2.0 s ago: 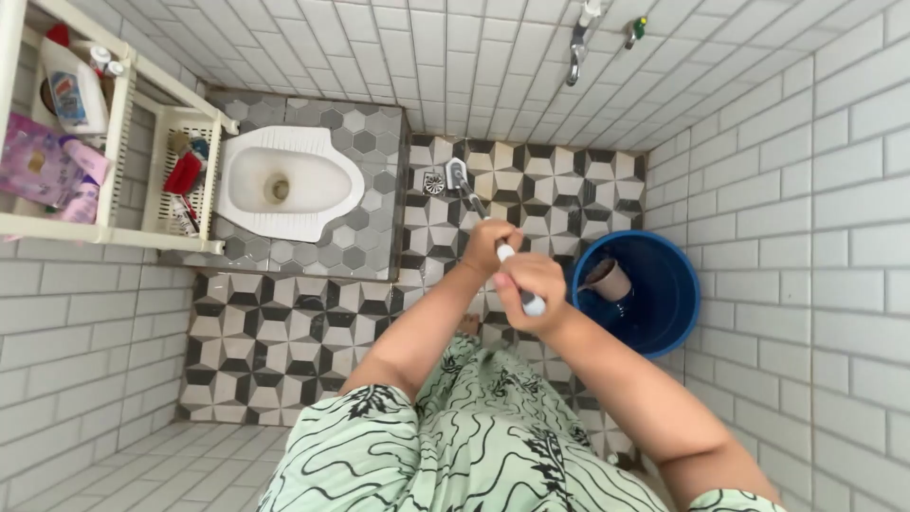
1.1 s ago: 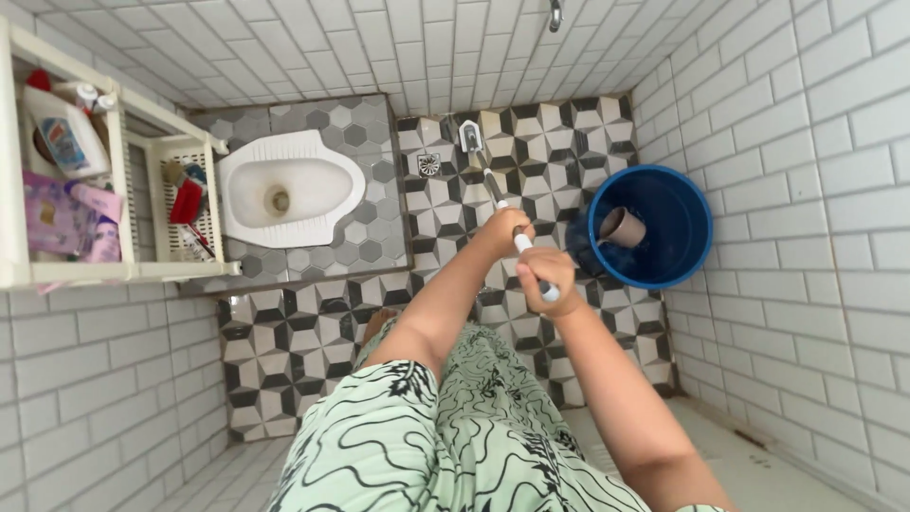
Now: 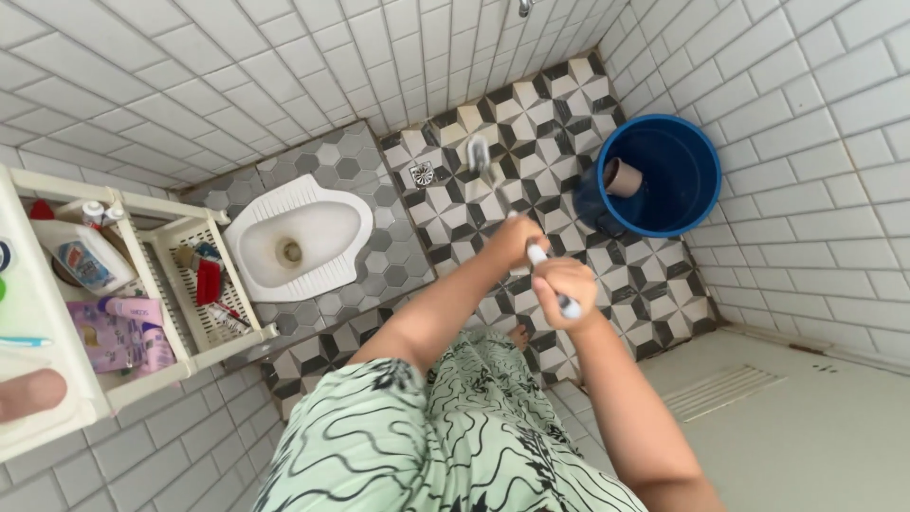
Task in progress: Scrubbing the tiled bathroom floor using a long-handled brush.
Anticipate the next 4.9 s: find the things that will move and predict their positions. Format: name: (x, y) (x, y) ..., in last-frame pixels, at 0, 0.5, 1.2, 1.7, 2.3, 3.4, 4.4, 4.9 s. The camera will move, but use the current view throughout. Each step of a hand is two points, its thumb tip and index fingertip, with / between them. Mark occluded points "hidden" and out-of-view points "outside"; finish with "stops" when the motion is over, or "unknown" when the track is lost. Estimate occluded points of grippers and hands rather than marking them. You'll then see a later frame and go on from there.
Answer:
long-handled white scrub brush: (508, 210) (497, 207) (542, 231) (592, 205) (627, 219) (646, 145) (652, 90) (664, 60)
left hand: (547, 244)/(540, 250) (534, 240)/(525, 248) (585, 262)/(567, 269) (613, 245)/(601, 239) (651, 255)/(636, 264) (649, 209)/(642, 208) (632, 165)/(627, 164) (655, 132)/(647, 133)
right hand: (535, 273)/(554, 306) (518, 273)/(539, 305) (588, 281)/(602, 322) (626, 254)/(630, 287) (674, 278)/(684, 313) (689, 165)/(682, 207) (651, 103)/(644, 146) (681, 62)/(674, 106)

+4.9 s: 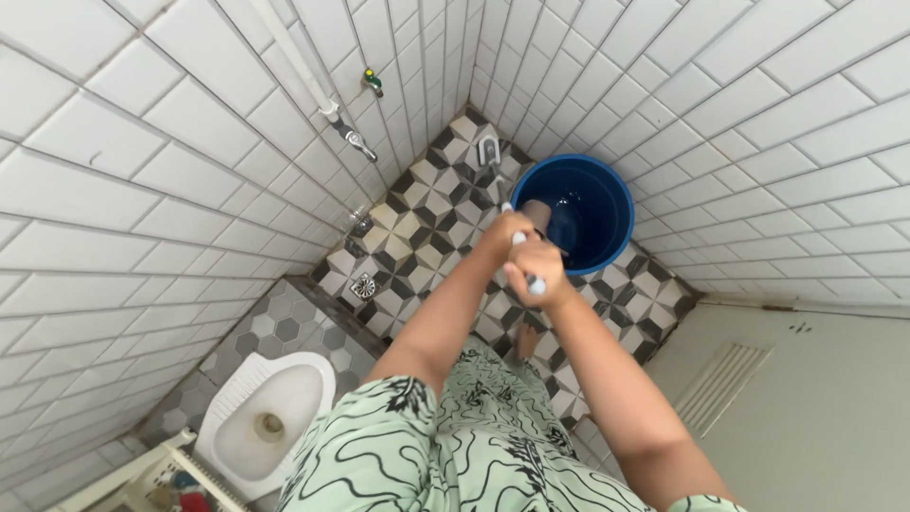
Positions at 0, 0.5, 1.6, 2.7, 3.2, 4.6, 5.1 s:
long-handled white scrub brush: (505, 203) (538, 187) (531, 228) (466, 358) (482, 393) (425, 338) (400, 360)
left hand: (537, 237)/(530, 241) (564, 222)/(560, 227) (555, 254)/(552, 258) (513, 364)/(511, 371) (536, 384)/(532, 397) (477, 341)/(474, 349) (457, 360)/(464, 365)
right hand: (507, 259)/(524, 284) (565, 244)/(583, 267) (575, 301)/(600, 311) (503, 472)/(530, 477) (535, 506)/outside (448, 438)/(479, 443) (434, 454)/(469, 459)

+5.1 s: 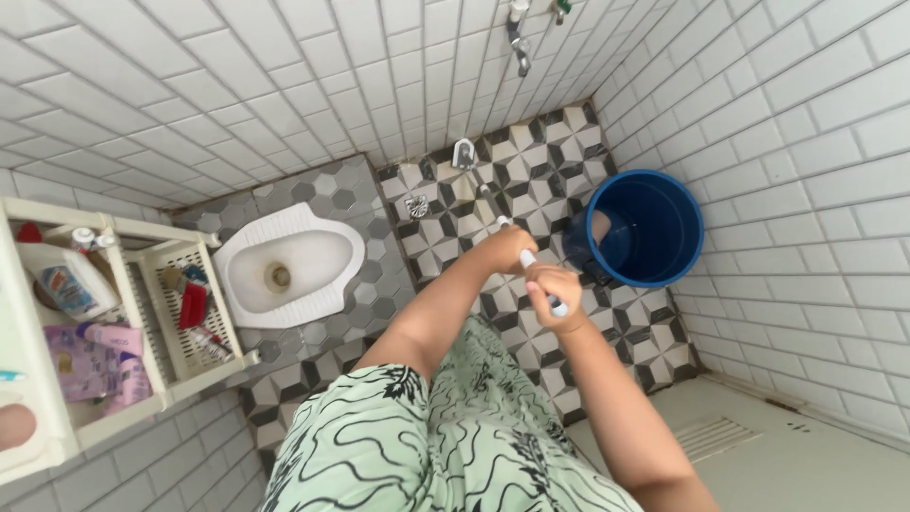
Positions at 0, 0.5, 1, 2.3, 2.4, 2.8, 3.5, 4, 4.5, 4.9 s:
long-handled white scrub brush: (499, 216) (478, 223) (480, 245) (516, 309) (523, 326) (505, 295) (486, 308) (470, 295) (447, 304) (447, 297)
left hand: (525, 259)/(529, 267) (514, 261)/(509, 265) (522, 270)/(514, 271) (556, 319)/(547, 325) (570, 338)/(562, 344) (543, 305)/(537, 313) (527, 315)/(524, 324) (508, 304)/(513, 306) (500, 309)/(498, 314) (494, 304)/(493, 308)
right hand: (525, 276)/(541, 305) (493, 288)/(517, 312) (491, 309)/(518, 325) (561, 396)/(582, 407) (581, 412)/(605, 422) (549, 382)/(572, 391) (532, 394)/(559, 402) (517, 369)/(544, 376) (501, 374)/(532, 381) (498, 385)/(523, 388)

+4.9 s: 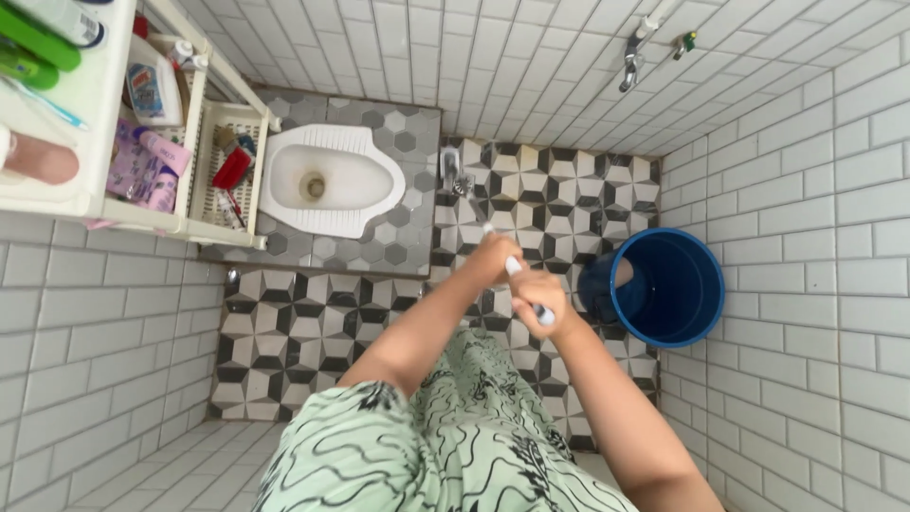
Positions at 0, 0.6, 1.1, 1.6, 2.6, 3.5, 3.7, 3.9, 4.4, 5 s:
long-handled white scrub brush: (485, 223) (483, 268) (475, 266) (435, 259) (460, 250) (489, 284) (531, 284) (557, 299) (592, 303) (605, 331)
left hand: (516, 264)/(513, 268) (526, 308)/(515, 312) (512, 309)/(502, 313) (465, 319)/(453, 318) (466, 309)/(457, 307) (498, 338)/(491, 337) (530, 336)/(517, 330) (551, 347)/(542, 346) (576, 346)/(562, 337) (580, 365)/(568, 360)
right hand: (511, 294)/(529, 315) (509, 356)/(526, 371) (489, 351)/(505, 370) (414, 335)/(429, 360) (406, 301)/(406, 333) (458, 342)/(461, 373) (497, 345)/(498, 374) (545, 366)/(540, 395) (561, 363)/(560, 387) (591, 392)/(583, 420)

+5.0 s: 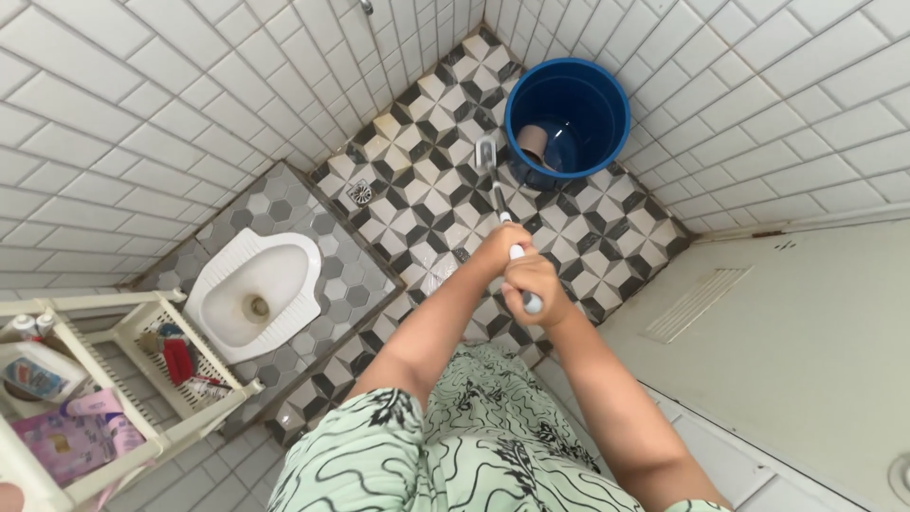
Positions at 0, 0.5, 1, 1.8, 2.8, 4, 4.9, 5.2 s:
long-handled white scrub brush: (503, 213) (507, 208) (474, 208) (443, 311) (521, 334) (628, 322) (688, 250) (721, 246)
left hand: (530, 250)/(518, 255) (536, 247)/(521, 252) (512, 246)/(499, 251) (469, 351)/(458, 346) (518, 373)/(506, 365) (606, 366)/(601, 362) (636, 303)/(632, 293) (669, 305)/(667, 300)
right hand: (504, 278)/(522, 302) (502, 277)/(522, 298) (468, 277)/(490, 298) (385, 393)/(401, 418) (463, 403)/(469, 431) (616, 383)/(606, 412) (658, 258)/(645, 290) (728, 265)/(702, 299)

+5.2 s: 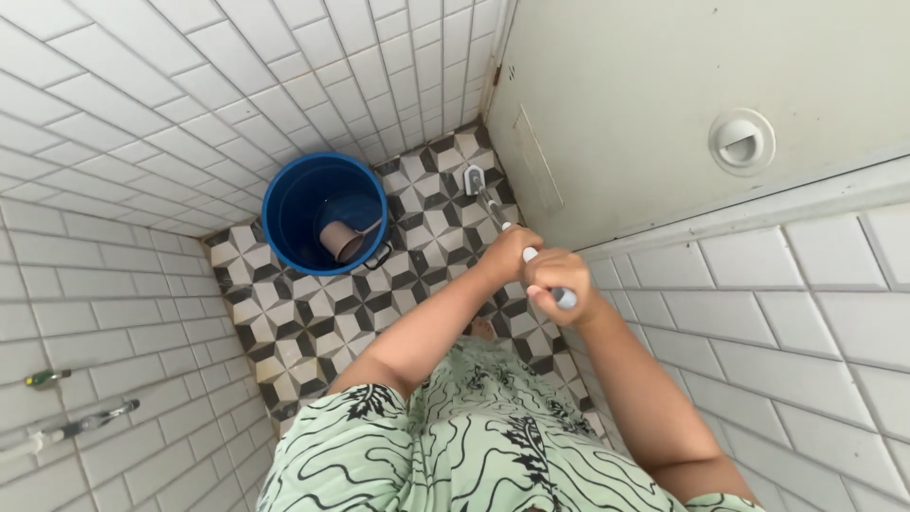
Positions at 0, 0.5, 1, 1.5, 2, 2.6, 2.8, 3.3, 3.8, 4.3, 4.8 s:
long-handled white scrub brush: (503, 223) (458, 197) (398, 197) (370, 255) (357, 305) (367, 335) (358, 345) (347, 291) (339, 299) (340, 345) (344, 389)
left hand: (541, 259)/(535, 262) (494, 244)/(486, 243) (429, 246)/(413, 245) (399, 301)/(383, 297) (384, 344)/(373, 338) (383, 374)/(375, 361) (379, 390)/(375, 375) (342, 337)/(345, 322) (333, 341)/(333, 325) (333, 377)/(334, 365) (311, 406)/(310, 386)
right hand: (523, 281)/(546, 302) (436, 242)/(460, 267) (346, 250)/(363, 276) (303, 315)/(318, 338) (279, 360)/(288, 385) (273, 389)/(285, 417) (275, 403)/(282, 432) (244, 307)/(245, 335) (216, 298)/(212, 324) (214, 345)/(205, 365) (237, 359)/(226, 374)

